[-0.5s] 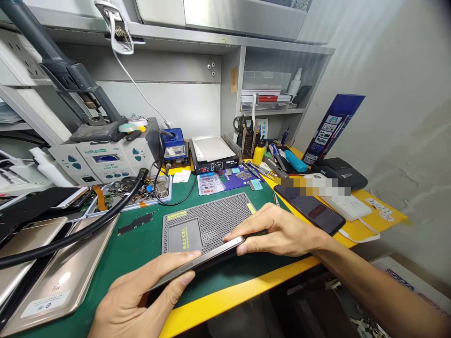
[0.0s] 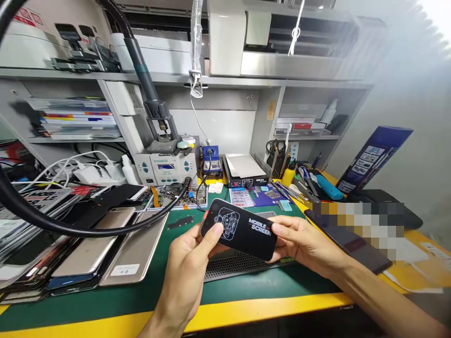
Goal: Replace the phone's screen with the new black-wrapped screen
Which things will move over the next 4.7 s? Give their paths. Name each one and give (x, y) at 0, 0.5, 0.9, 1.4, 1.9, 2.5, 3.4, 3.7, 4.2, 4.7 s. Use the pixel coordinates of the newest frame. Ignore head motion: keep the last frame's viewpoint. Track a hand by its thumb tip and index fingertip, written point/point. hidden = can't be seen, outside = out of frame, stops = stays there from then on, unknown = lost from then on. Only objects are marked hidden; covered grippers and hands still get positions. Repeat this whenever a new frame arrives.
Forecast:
phone with black-wrapped screen: (238, 230) (253, 239) (255, 243) (259, 234) (257, 229) (269, 222) (247, 240) (235, 241) (230, 241) (223, 246)
left hand: (222, 223)/(230, 216) (252, 254)/(271, 235) (256, 252)/(275, 236) (259, 242)/(274, 223) (266, 238)/(280, 222) (255, 230)/(266, 224) (231, 247)/(236, 238) (231, 248)/(241, 246) (228, 248)/(241, 236) (225, 253)/(235, 240)
right hand: (271, 227)/(256, 230) (263, 242)/(254, 238) (277, 252)/(266, 234) (275, 244)/(267, 223) (274, 237)/(265, 227) (294, 210)/(290, 206) (273, 244)/(272, 242) (247, 245)/(237, 243) (244, 254)/(233, 241) (232, 251)/(223, 250)

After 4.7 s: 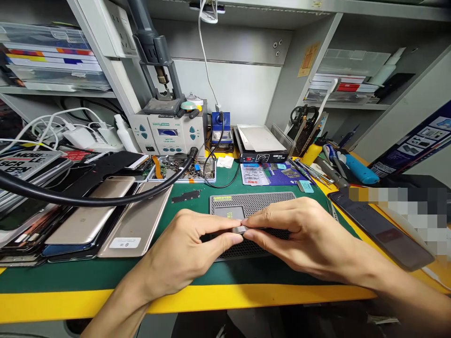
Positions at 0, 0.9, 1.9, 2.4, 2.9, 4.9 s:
phone with black-wrapped screen: (240, 230) (282, 208) (363, 237) (341, 228) (324, 212) (261, 228)
left hand: (242, 238)/(254, 223) (266, 206)/(278, 201) (363, 244)/(385, 229) (328, 239)/(364, 238) (320, 204)/(315, 186) (257, 200)/(260, 207)
right hand: (252, 237)/(238, 234) (301, 206)/(291, 198) (380, 244)/(355, 233) (360, 235)/(351, 220) (356, 210)/(338, 196) (293, 241)/(289, 236)

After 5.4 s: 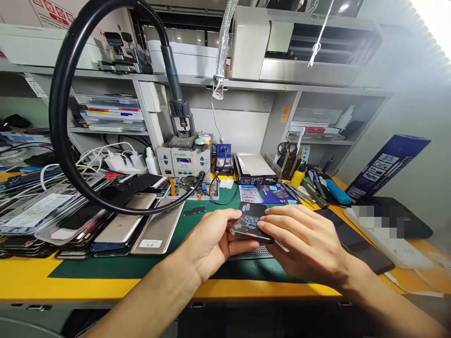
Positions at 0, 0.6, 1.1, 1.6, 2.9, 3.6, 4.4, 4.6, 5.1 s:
phone with black-wrapped screen: (252, 222) (236, 209) (240, 219) (234, 218) (241, 225) (258, 238) (257, 248) (261, 246) (241, 239)
right hand: (266, 237)/(259, 228) (252, 236)/(249, 223) (263, 234)/(257, 224) (257, 232)/(250, 223) (258, 236)/(247, 228) (277, 241)/(267, 235) (284, 262)/(269, 258) (288, 264)/(273, 257) (282, 250)/(273, 225)

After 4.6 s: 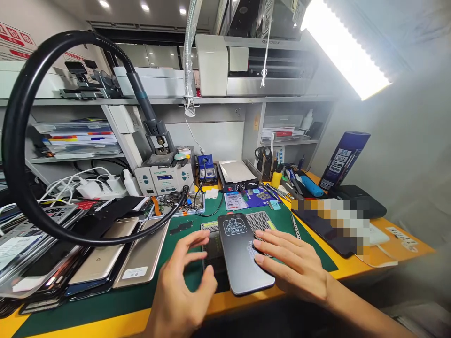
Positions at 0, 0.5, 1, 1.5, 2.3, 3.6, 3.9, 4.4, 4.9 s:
phone with black-wrapped screen: (244, 252) (225, 249) (225, 243) (229, 229) (233, 219) stops
left hand: (207, 255)/(213, 235) (222, 247)/(224, 232) (229, 253)/(223, 239) (225, 246)/(220, 233) (215, 229)/(219, 201) (214, 233)/(215, 198) stops
right hand: (268, 264)/(255, 260) (262, 252)/(251, 230) (227, 273)/(230, 228) (234, 258)/(233, 215) (245, 231)/(232, 205) (245, 234)/(231, 208) stops

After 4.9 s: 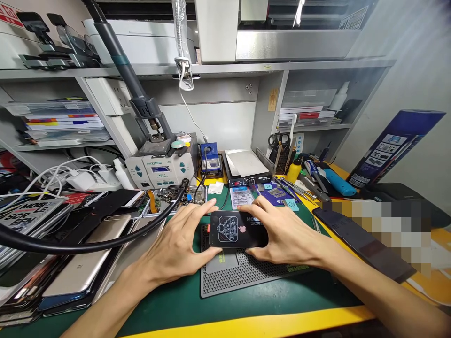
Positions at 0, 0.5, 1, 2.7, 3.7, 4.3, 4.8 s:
phone with black-wrapped screen: (238, 230) (239, 231) (239, 231) (229, 234) (238, 236) (244, 226) (275, 200)
left hand: (214, 242)/(216, 201) (215, 242)/(216, 201) (214, 243)/(217, 202) (198, 225)/(201, 188) (214, 251)/(221, 209) (203, 240)/(202, 196) (145, 286)/(159, 264)

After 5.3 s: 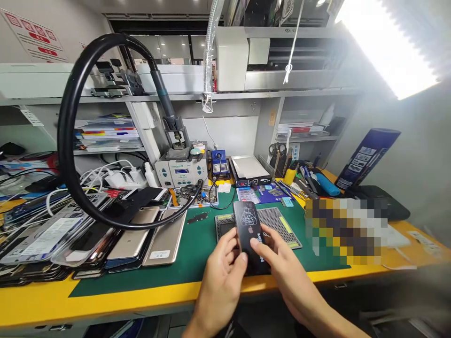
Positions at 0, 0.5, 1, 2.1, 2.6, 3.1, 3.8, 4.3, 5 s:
phone with black-wrapped screen: (251, 236) (245, 237) (241, 229) (243, 232) (244, 234) (243, 234) (242, 230) (238, 230) (237, 231)
small light-blue pry card: (288, 201) (288, 201) (288, 201) (288, 201) (288, 201) (285, 201) (252, 229) (230, 241) (230, 241)
left hand: (252, 252)/(244, 228) (237, 241)/(241, 225) (234, 248)/(236, 219) (227, 243)/(236, 215) (228, 242)/(234, 216) (229, 243)/(234, 216) (223, 246)/(231, 218) (221, 245)/(231, 217) (220, 244)/(229, 218)
right hand: (253, 238)/(254, 223) (256, 239)/(263, 241) (255, 244)/(253, 247) (298, 223)/(306, 231) (306, 213)/(312, 220) (285, 200)/(287, 197) (260, 235)/(254, 234) (249, 247)/(234, 244) (247, 246)/(234, 241)

